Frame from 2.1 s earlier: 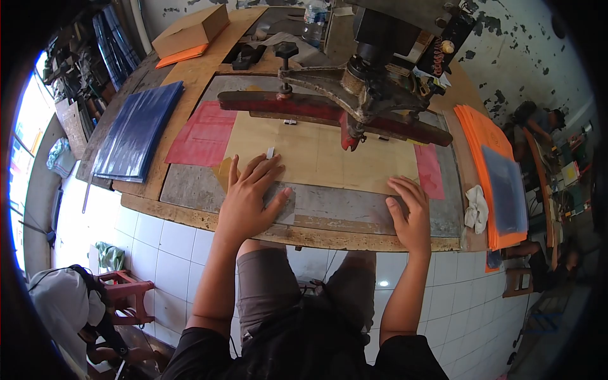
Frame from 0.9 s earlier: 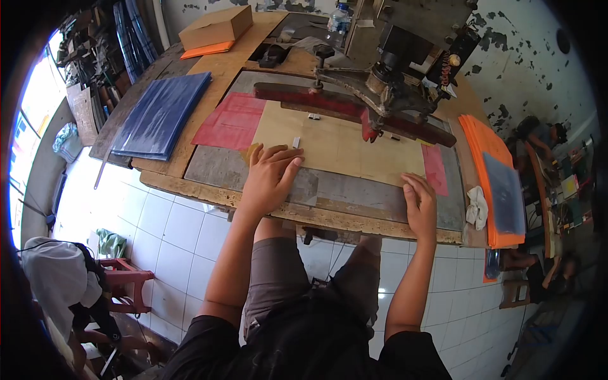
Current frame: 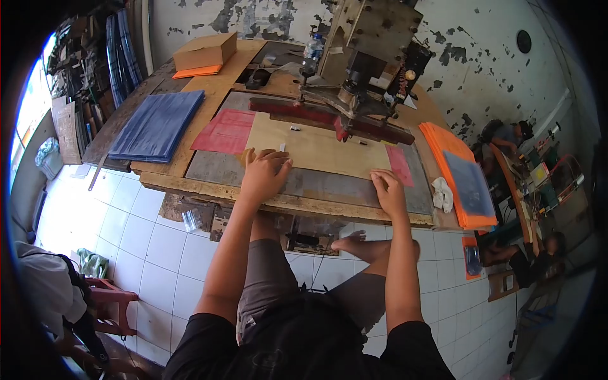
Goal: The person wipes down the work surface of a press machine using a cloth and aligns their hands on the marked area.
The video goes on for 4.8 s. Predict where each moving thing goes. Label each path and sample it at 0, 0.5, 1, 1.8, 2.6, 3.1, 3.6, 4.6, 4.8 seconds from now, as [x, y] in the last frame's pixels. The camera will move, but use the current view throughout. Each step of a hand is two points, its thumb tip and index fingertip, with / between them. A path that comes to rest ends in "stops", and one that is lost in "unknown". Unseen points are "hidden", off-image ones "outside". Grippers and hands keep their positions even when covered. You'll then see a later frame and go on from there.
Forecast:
right hand: [373, 175]/[373, 173] [372, 176]/[373, 174] [371, 176]/[372, 174] [371, 180]/[373, 173] [379, 180]/[380, 180] [381, 181]/[384, 187] stops

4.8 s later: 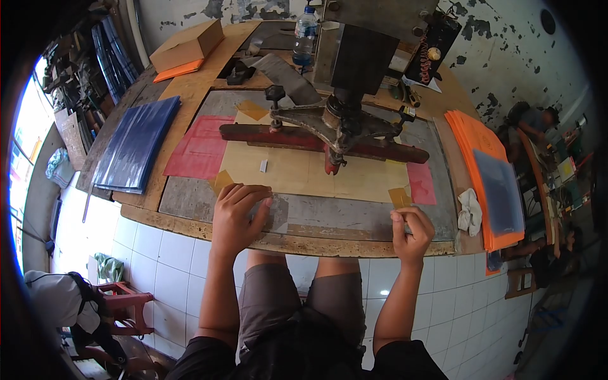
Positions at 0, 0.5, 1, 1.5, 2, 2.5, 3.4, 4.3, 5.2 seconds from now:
left hand: [265, 200]/[267, 195] [266, 201]/[266, 195] [268, 200]/[267, 195] [267, 201]/[267, 195] [269, 173]/[264, 152] [271, 151]/[270, 133] [272, 161]/[274, 144] [296, 180]/[302, 159] [329, 192]/[331, 157]
right hand: [395, 212]/[397, 219] [395, 213]/[396, 219] [393, 211]/[396, 218] [384, 208]/[389, 205] [377, 167]/[387, 147] [378, 165]/[382, 150] [387, 170]/[388, 166] [362, 186]/[358, 165] [342, 198]/[346, 158]

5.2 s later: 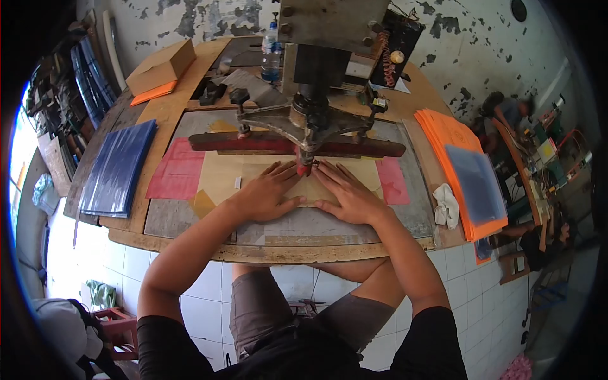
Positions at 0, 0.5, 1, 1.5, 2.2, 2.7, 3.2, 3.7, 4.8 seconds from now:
left hand: [301, 202]/[301, 168] [295, 201]/[294, 171] [280, 188]/[268, 170] [249, 186]/[237, 171] [284, 205]/[283, 172] [264, 192]/[261, 176] [242, 228]/[242, 210] [250, 233]/[243, 203] [250, 236]/[242, 205]
right hand: [315, 206]/[316, 168] [327, 203]/[330, 166] [340, 194]/[354, 162] [350, 190]/[364, 162] [342, 196]/[345, 168] [352, 190]/[356, 166] [359, 214]/[359, 195] [357, 211]/[358, 189] [356, 212]/[359, 188]

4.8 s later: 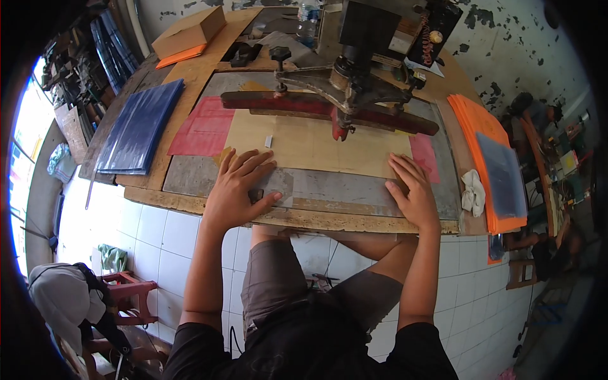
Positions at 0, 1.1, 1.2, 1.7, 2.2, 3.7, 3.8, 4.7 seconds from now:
right hand: [388, 184]/[392, 160] [387, 185]/[392, 158] [386, 184]/[392, 159] [387, 185]/[392, 159] [387, 184]/[392, 159] [398, 179]/[399, 169] stops

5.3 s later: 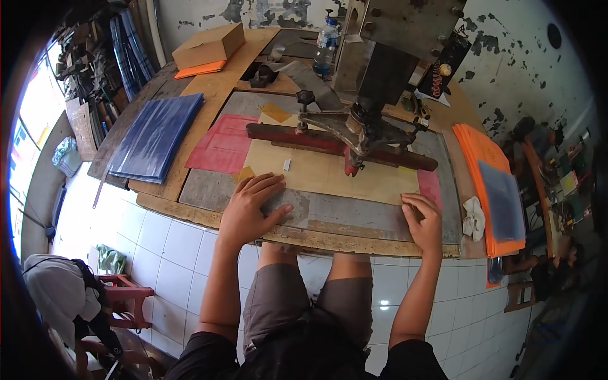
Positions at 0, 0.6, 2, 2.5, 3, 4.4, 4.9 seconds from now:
white cloth: [473, 218] [473, 218] [473, 218] [473, 218] [469, 209] [339, 216] [416, 210]
clear plastic sheet: [338, 209] [338, 209] [346, 213] [348, 212] [345, 221] stops
left hand: [288, 208]/[281, 184] [287, 209]/[279, 186] [286, 208]/[278, 185] [289, 212]/[284, 184] [323, 260]/[324, 233] [344, 265]/[351, 248] [344, 261]/[355, 245]
right hand: [405, 206]/[406, 199] [342, 256]/[352, 233] [358, 265]/[347, 250] [393, 287]/[396, 265] [463, 214]/[468, 205] [353, 233]/[347, 225] [420, 224]/[415, 212]

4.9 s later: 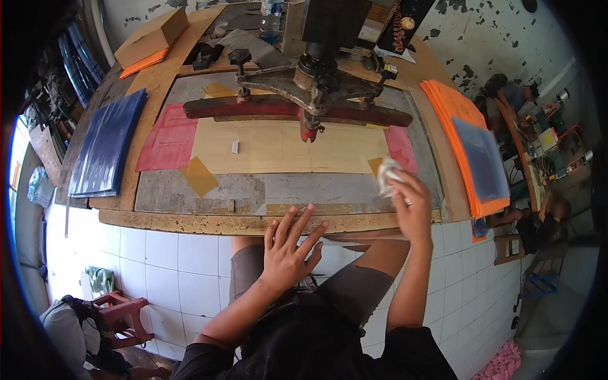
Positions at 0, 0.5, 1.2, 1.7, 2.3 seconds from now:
white cloth: [389, 177] [339, 201] [398, 185] [352, 207] [327, 196]
right hand: [394, 192]/[388, 179] [349, 224]/[340, 209] [389, 202]/[390, 187] [350, 231]/[345, 212] [326, 221]/[320, 204]

